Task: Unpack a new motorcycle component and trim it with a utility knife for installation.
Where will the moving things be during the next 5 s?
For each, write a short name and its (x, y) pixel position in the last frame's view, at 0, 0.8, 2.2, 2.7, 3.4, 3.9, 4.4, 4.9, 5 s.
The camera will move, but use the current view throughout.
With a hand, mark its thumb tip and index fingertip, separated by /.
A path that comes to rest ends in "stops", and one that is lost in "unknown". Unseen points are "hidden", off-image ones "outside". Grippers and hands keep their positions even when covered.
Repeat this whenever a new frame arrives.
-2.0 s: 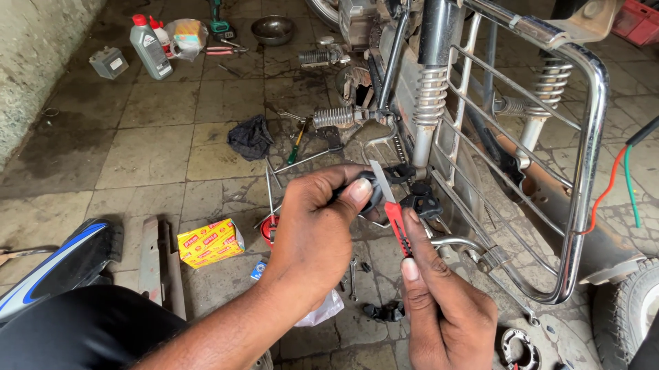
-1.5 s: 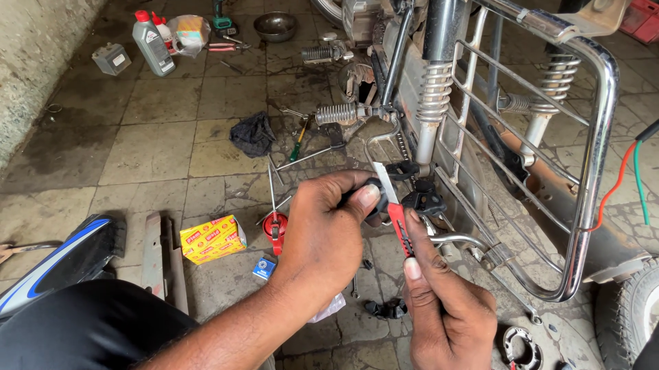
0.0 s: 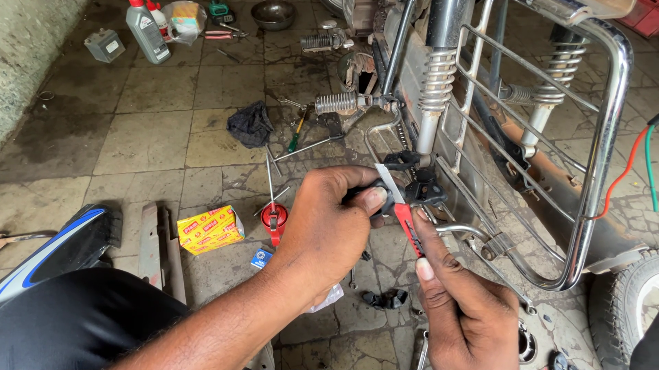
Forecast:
red utility knife: (409, 226) (401, 224) (455, 216) (439, 244) (389, 229) (385, 226) stops
black rubber damper: (377, 199) (374, 196) (368, 190) (359, 186) (369, 203) (372, 209) (373, 213) stops
left hand: (382, 192)/(392, 190) (374, 185)/(390, 189) (371, 158)/(386, 179) (363, 144)/(367, 171) (370, 161)/(366, 177) (370, 164)/(361, 186) (371, 168)/(369, 185) (377, 174)/(365, 198) (376, 171)/(363, 198)
right hand: (422, 267)/(424, 224) (415, 264)/(414, 219) (461, 253)/(472, 216) (448, 263)/(457, 235) (414, 281)/(405, 226) (415, 281)/(401, 219) (416, 287)/(402, 221) stops

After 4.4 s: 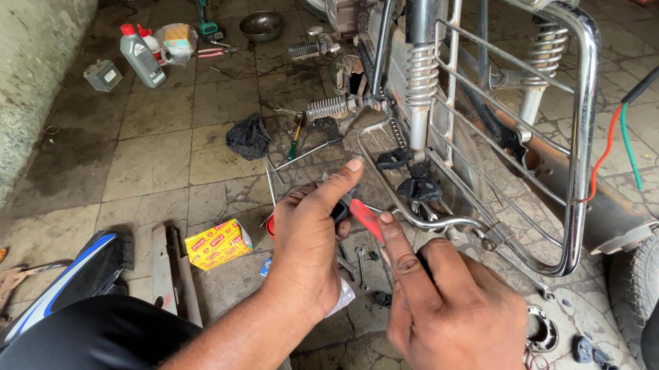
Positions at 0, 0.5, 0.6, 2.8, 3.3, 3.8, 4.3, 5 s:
red utility knife: (370, 222) (371, 221) (367, 223) hidden (500, 331) (521, 305) (498, 310) (485, 292)
black rubber damper: (340, 208) (337, 210) (334, 211) (355, 145) (366, 143) stops
black rubber damper: (419, 185) (419, 185) (419, 185) (419, 185) (392, 190) (382, 186) (376, 219) (365, 198)
left hand: (350, 166)/(352, 183) (356, 171)/(349, 196) (354, 169)/(346, 196) (360, 138)/(350, 146) (407, 210)/(379, 188) (368, 194)/(367, 183) (362, 229)/(389, 238) (374, 200)/(383, 225)

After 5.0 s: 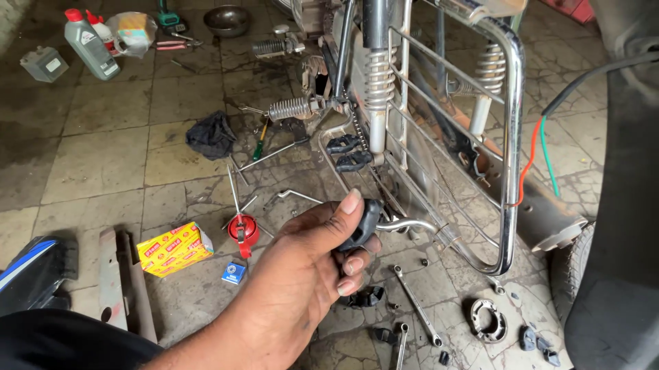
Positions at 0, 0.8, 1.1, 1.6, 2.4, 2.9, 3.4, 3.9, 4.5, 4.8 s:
red utility knife: (452, 286) (435, 261) (424, 271) (415, 271) (413, 268) (425, 270) (422, 266) (411, 264) (421, 271) (426, 276)
black rubber damper: (359, 225) (370, 216) (359, 214) (355, 216) (360, 223) (367, 227) (369, 226) (366, 223) (368, 233) (367, 236)
left hand: (350, 199)/(358, 225) (373, 211)/(386, 216) (367, 212)/(378, 206) (364, 215)/(373, 207) (368, 217)/(381, 216) (377, 226)/(384, 222) (379, 227)/(386, 217) (377, 224)/(387, 211) (378, 229)/(389, 228) (377, 230)/(390, 232)
right hand: (617, 307)/(597, 305) (460, 303)/(470, 261) (441, 313)/(446, 270) (443, 314)/(448, 275) (439, 316)/(436, 270) (452, 313)/(453, 270) (449, 311)/(450, 268) (427, 312)/(432, 265) (447, 310)/(453, 269) (454, 318)/(456, 277)

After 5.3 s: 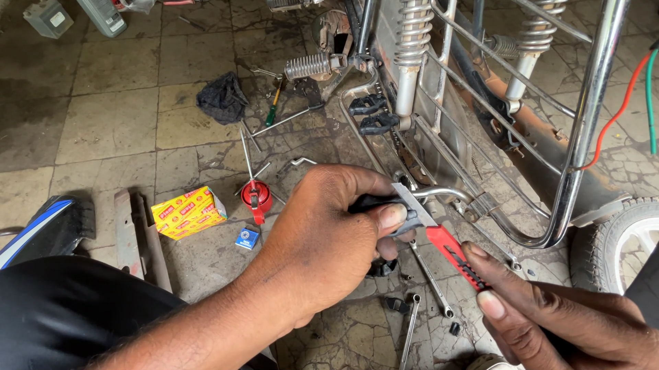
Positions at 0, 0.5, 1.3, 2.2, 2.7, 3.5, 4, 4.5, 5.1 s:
red utility knife: (454, 255) (433, 244) (426, 240) (457, 237) (448, 272) (456, 268) (499, 244) (486, 261) (425, 257)
black rubber damper: (387, 211) (380, 202) (377, 197) (391, 192) (388, 200) (395, 211) (400, 221) (372, 193) (374, 212)
left hand: (402, 209)/(414, 207) (396, 203)/(404, 200) (398, 201)/(407, 189) (430, 184)/(429, 184) (431, 180)/(428, 214) (418, 179)/(413, 205) (424, 185)/(414, 221) (385, 162)/(383, 185) (397, 181)/(393, 201)
right hand: (493, 298)/(490, 252) (458, 292)/(467, 247) (445, 291)/(455, 247) (480, 289)/(484, 237) (477, 288)/(430, 278) (479, 276)/(437, 276) (523, 249)/(463, 243) (503, 289)/(515, 252) (461, 306)/(462, 258)

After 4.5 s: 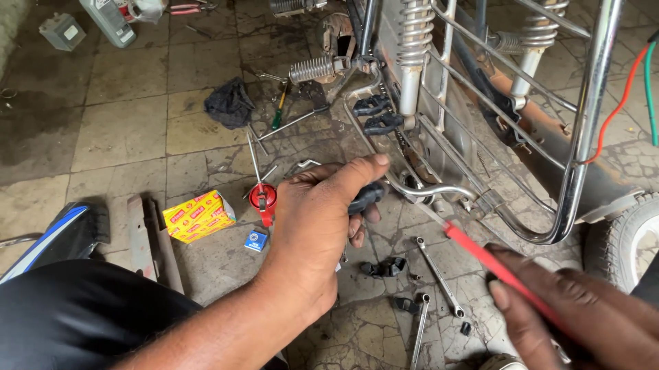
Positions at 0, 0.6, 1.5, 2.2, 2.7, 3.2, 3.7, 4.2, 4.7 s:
red utility knife: (488, 261) (426, 259) (417, 250) (444, 250) (439, 252) (440, 250) (442, 262) (458, 247) (505, 269)
black rubber damper: (366, 196) (368, 215) (380, 226) (372, 205) (374, 206) (373, 210) (370, 216) (380, 205) (368, 177)
left hand: (376, 165)/(376, 188) (388, 183)/(387, 203) (403, 195)/(398, 218) (393, 210)/(396, 228) (390, 217)/(386, 243) (386, 221)/(380, 246) (377, 217)/(348, 251) (387, 220)/(396, 232) (375, 202)/(388, 205)
right hand: (506, 289)/(517, 251) (465, 308)/(464, 259) (452, 304)/(453, 257) (483, 303)/(474, 288) (473, 302)/(474, 255) (473, 297)/(474, 251) (478, 297)/(472, 252) (489, 279)/(495, 241) (511, 289)/(526, 272)

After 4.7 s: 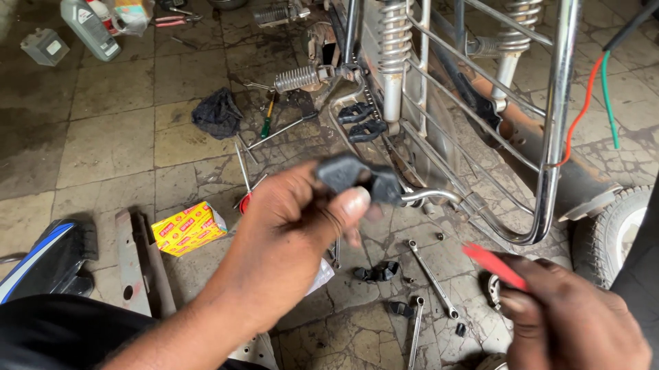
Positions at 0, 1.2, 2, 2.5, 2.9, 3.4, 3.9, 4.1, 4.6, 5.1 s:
red utility knife: (494, 266) (446, 272) (441, 259) (446, 254) (449, 261) (485, 247) (482, 249) (423, 272) (419, 266) (386, 288)
black rubber damper: (359, 179) (395, 192) (402, 185) (409, 183) (421, 188) (373, 155) (373, 145) (384, 148) (377, 140) (366, 148)
left hand: (367, 203)/(380, 206) (373, 205)/(377, 156) (390, 199)/(399, 136) (407, 204)/(403, 134) (426, 218)/(416, 137) (374, 172)/(366, 110) (366, 134)/(364, 122) (380, 146)/(379, 135) (372, 134)/(373, 130) (308, 126)/(301, 131)
right hand: (501, 286)/(514, 269) (465, 304)/(446, 296) (460, 294)/(440, 293) (462, 287)/(441, 289) (468, 296)/(440, 303) (506, 282)/(465, 290) (497, 288)/(471, 287) (447, 291)/(438, 290) (419, 287)/(421, 287) (389, 313)/(396, 298)

